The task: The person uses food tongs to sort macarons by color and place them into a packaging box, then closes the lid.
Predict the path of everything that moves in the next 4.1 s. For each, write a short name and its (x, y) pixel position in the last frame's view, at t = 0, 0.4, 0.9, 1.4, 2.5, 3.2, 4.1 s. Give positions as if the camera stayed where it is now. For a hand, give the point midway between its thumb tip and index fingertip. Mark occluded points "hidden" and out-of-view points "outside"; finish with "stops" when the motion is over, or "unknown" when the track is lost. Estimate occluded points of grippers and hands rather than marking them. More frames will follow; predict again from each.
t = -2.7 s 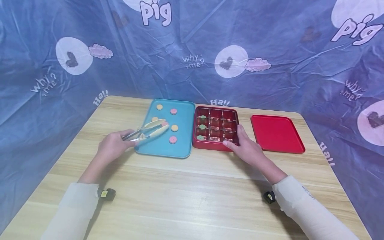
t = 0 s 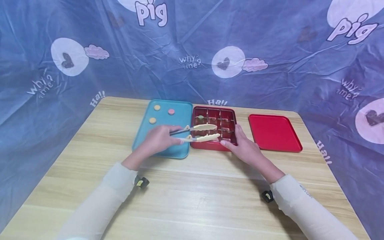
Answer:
food tongs with cream tips: (194, 133) (192, 132) (179, 130) (160, 137) (149, 147) (149, 147) (151, 145)
left hand: (187, 135) (184, 134) (172, 133) (153, 140) (140, 151) (140, 152) (142, 148)

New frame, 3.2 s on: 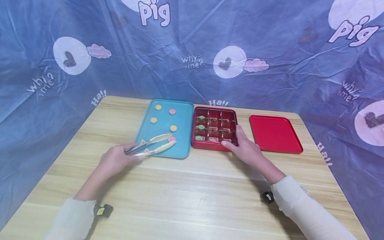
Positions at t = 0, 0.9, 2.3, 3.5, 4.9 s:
food tongs with cream tips: (150, 147) (152, 144) (181, 127) (196, 125) (177, 122)
pink macaron: (172, 139) (174, 136) (202, 123) (215, 122) (215, 129)
left hand: (141, 151) (144, 147) (173, 130) (190, 126) (169, 125)

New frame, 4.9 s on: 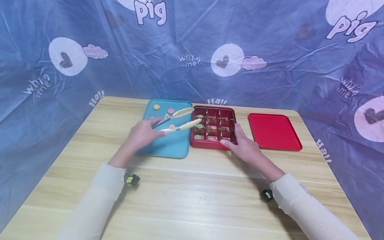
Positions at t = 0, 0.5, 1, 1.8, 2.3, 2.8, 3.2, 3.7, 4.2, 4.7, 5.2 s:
food tongs with cream tips: (175, 121) (163, 116) (161, 115) (157, 116) stops
left hand: (167, 125) (156, 119) (154, 118) (151, 120) stops

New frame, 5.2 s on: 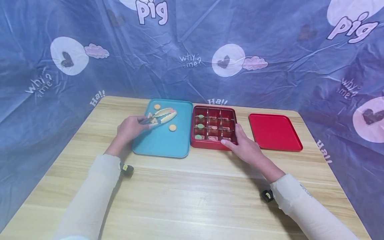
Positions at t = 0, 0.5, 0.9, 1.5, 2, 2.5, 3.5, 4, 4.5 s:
food tongs with cream tips: (157, 117) (158, 116) (163, 114) (175, 112) (189, 112) (196, 113) (197, 114) (191, 112) (169, 119)
pink macaron: (172, 111) (174, 109) (180, 107) (193, 106) (206, 107) (213, 109) (213, 115) stops
left hand: (151, 121) (151, 120) (156, 118) (167, 116) (182, 116) (190, 117) (192, 117) (184, 116) (162, 123)

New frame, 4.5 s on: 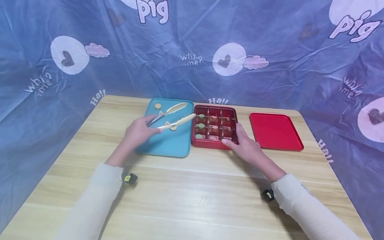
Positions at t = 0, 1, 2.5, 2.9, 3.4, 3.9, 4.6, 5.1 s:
food tongs with cream tips: (170, 118) (154, 133) (153, 132) (157, 128) (175, 124) (193, 127) (209, 131) (211, 131)
yellow macaron: (173, 128) (173, 128) (173, 126) (178, 121) (197, 119) (215, 124) (230, 131) (231, 132)
left hand: (162, 122) (147, 136) (146, 136) (148, 131) (167, 127) (186, 130) (201, 133) (204, 133)

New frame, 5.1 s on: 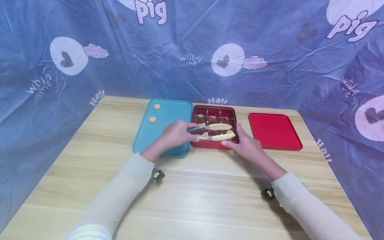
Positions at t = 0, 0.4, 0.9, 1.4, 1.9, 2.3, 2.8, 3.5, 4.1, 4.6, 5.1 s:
food tongs with cream tips: (210, 131) (208, 130) (204, 129) (196, 128) (175, 124) (158, 125) (143, 127) (136, 129) stops
left hand: (203, 133) (200, 131) (197, 131) (189, 130) (167, 128) (150, 129) (136, 129) (130, 132) stops

